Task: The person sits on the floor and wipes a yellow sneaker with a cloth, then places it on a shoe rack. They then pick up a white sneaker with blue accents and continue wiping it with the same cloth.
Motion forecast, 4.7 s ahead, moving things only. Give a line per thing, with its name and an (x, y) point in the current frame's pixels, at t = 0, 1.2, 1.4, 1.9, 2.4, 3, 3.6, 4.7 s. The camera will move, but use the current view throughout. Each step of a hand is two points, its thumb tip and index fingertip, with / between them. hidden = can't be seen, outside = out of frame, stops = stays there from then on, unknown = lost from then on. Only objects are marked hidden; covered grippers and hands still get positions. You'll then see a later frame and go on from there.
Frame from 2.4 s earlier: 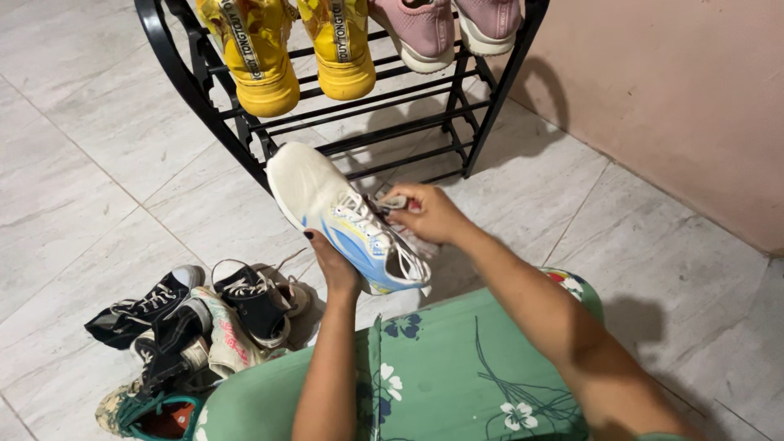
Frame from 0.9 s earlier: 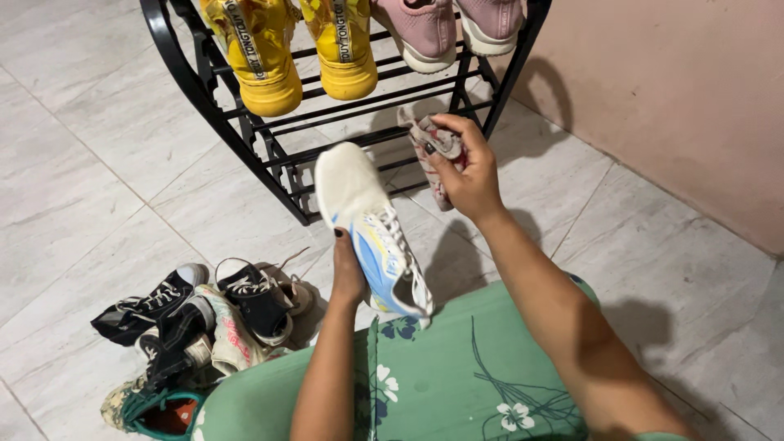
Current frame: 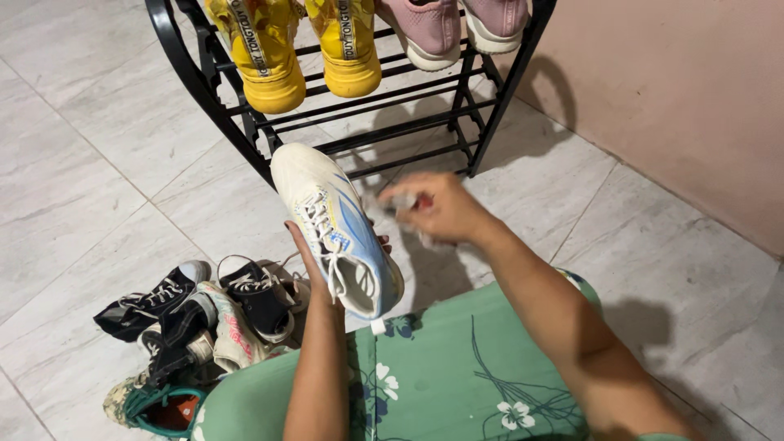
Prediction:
white sneaker with blue accents: (334, 228) (291, 238) (337, 235) (306, 225) (272, 238) (307, 240) (306, 247) (344, 228)
grey cloth with red pattern: (407, 208) (396, 192) (380, 179) (345, 222) (393, 177) (365, 227) (396, 190) (397, 179)
left hand: (287, 225)/(340, 204) (249, 249)/(269, 211) (311, 239)/(331, 216) (285, 242)/(307, 206) (232, 253)/(247, 210) (275, 251)/(291, 211) (269, 249)/(285, 210) (334, 243)/(319, 210)
right hand: (398, 221)/(388, 202) (391, 207)/(378, 182) (384, 204)/(383, 166) (368, 257)/(336, 248) (399, 196)/(398, 168) (377, 245)/(356, 215) (403, 204)/(402, 177) (411, 201)/(403, 174)

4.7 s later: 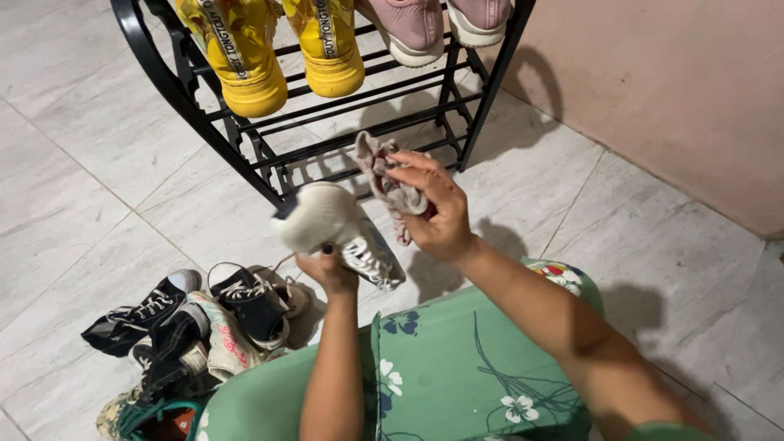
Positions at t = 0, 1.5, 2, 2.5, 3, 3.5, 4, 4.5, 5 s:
white sneaker with blue accents: (337, 230) (284, 231) (261, 239) (276, 237) (287, 240) (278, 210) (310, 185) (302, 188) (295, 194)
grey cloth with red pattern: (390, 179) (334, 224) (379, 211) (336, 225) (365, 218) (384, 225) (393, 173) (350, 211) (367, 196)
left hand: (328, 246)/(311, 213) (276, 251)/(296, 215) (219, 263)/(234, 216) (246, 254)/(262, 210) (238, 260)/(259, 222) (265, 233)/(268, 217) (314, 226)/(290, 207) (309, 225)/(287, 207) (285, 229)/(264, 209)
right hand: (404, 200)/(396, 173) (374, 248)/(323, 233) (405, 221)/(371, 211) (370, 243)/(331, 231) (366, 267)/(350, 219) (364, 228)/(364, 202) (398, 189)/(401, 155) (375, 236)/(342, 228) (386, 209)/(373, 177)

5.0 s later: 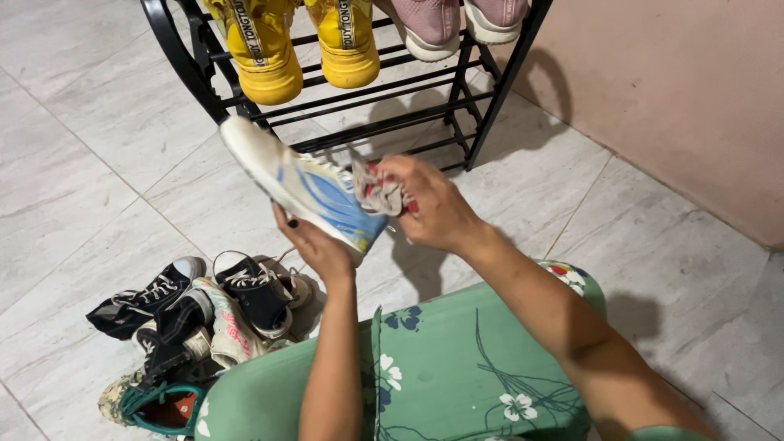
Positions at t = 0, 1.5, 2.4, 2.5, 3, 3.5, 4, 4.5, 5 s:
white sneaker with blue accents: (306, 186) (285, 215) (232, 214) (235, 218) (237, 225) (231, 226) (273, 226) (253, 220) (292, 178)
grey cloth with red pattern: (380, 190) (364, 202) (394, 172) (367, 196) (330, 227) (360, 185) (331, 230) (375, 177) (348, 216)
left hand: (295, 220)/(275, 200) (278, 233)/(280, 226) (239, 227)/(226, 222) (242, 232)/(229, 229) (228, 235)/(231, 236) (225, 237)/(226, 251) (247, 239)/(275, 203) (235, 239)/(246, 224) (308, 221)/(274, 206)
right hand: (398, 204)/(386, 171) (381, 227)/(367, 220) (411, 194)/(394, 180) (382, 218)/(368, 210) (358, 245)/(329, 247) (374, 212)/(360, 197) (353, 251)/(328, 249) (388, 195)/(374, 187) (367, 239)/(340, 233)

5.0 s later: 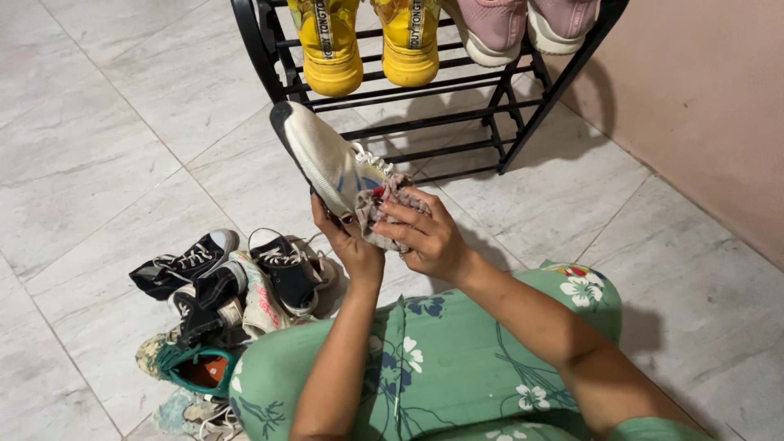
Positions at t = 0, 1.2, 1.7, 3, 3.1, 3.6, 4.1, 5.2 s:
white sneaker with blue accents: (336, 169) (405, 211) (426, 222) (414, 216) (420, 219) (441, 220) (417, 206) (398, 190)
grey cloth with red pattern: (387, 211) (426, 196) (490, 135) (437, 184) (427, 195) (479, 144) (435, 190) (423, 202)
left hand: (347, 212)/(315, 194) (399, 219)/(387, 193) (419, 226)/(404, 197) (416, 226)/(388, 190) (423, 227)/(396, 188) (437, 243)/(414, 197) (399, 209)/(391, 184) (392, 210)/(373, 183)
right hand: (402, 234)/(380, 226) (449, 217)/(426, 210) (499, 161)/(483, 142) (434, 205)/(436, 194) (432, 215)/(424, 202) (476, 159)/(479, 142) (428, 214)/(432, 202) (435, 224)/(421, 213)

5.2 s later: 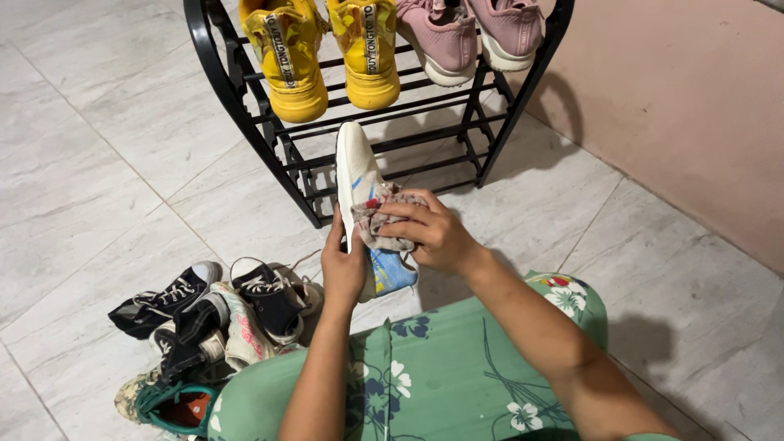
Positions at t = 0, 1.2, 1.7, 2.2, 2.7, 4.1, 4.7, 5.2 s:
white sneaker with blue accents: (365, 206) (390, 225) (393, 221) (387, 223) (402, 224) (401, 223) (403, 231) (411, 231)
grey cloth with red pattern: (386, 217) (399, 203) (422, 184) (403, 203) (433, 168) (449, 159) (407, 187) (456, 151)
left hand: (360, 226)/(340, 200) (380, 240)/(361, 205) (383, 237)/(362, 205) (378, 238)/(360, 205) (393, 241)/(374, 208) (393, 244)/(374, 208) (395, 246)/(376, 213) (403, 251)/(384, 215)
right hand: (401, 237)/(384, 227) (394, 227)/(397, 208) (422, 190)/(418, 175) (402, 221)/(404, 207) (428, 175)/(429, 164) (443, 163)/(454, 151) (411, 202)/(413, 185) (466, 165)/(461, 147)

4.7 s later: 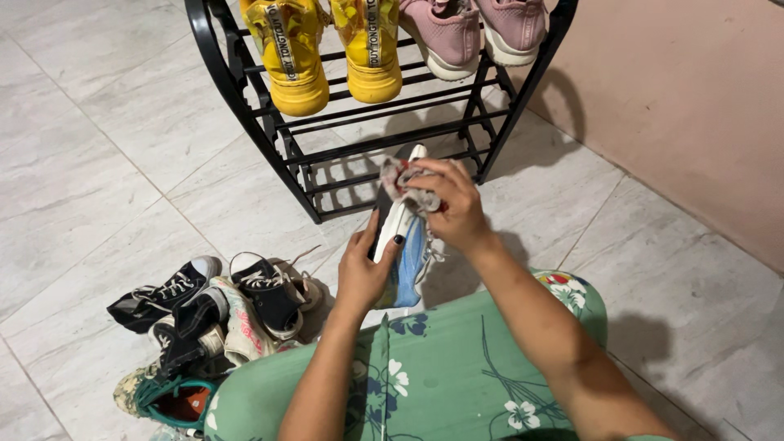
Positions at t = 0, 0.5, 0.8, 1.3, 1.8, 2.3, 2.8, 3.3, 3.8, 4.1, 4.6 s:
white sneaker with blue accents: (404, 229) (412, 229) (405, 235) (409, 235) (400, 225) (404, 237) (383, 218) (386, 238) (395, 239) (384, 229) (407, 249)
grey cloth with red pattern: (409, 185) (458, 149) (400, 200) (437, 166) (433, 181) (409, 182) (440, 157) (385, 193) (442, 138) (410, 182) (413, 172)
left hand: (396, 244)/(377, 210) (404, 249)/(386, 212) (399, 245)/(380, 217) (405, 250)/(389, 216) (388, 234)/(374, 207) (391, 242)/(385, 219) (356, 226)/(376, 220) (368, 241)/(380, 232) (383, 248)/(383, 233) (371, 238)/(375, 224) (403, 256)/(398, 234)
right hand: (413, 199)/(415, 182) (468, 163)/(464, 145) (399, 220)/(401, 207) (448, 169)/(442, 157) (429, 194)/(435, 181) (406, 200)/(410, 181) (428, 170)/(442, 149) (394, 214)/(386, 193) (450, 147)/(442, 126) (401, 205)/(409, 188) (423, 183)/(419, 164)

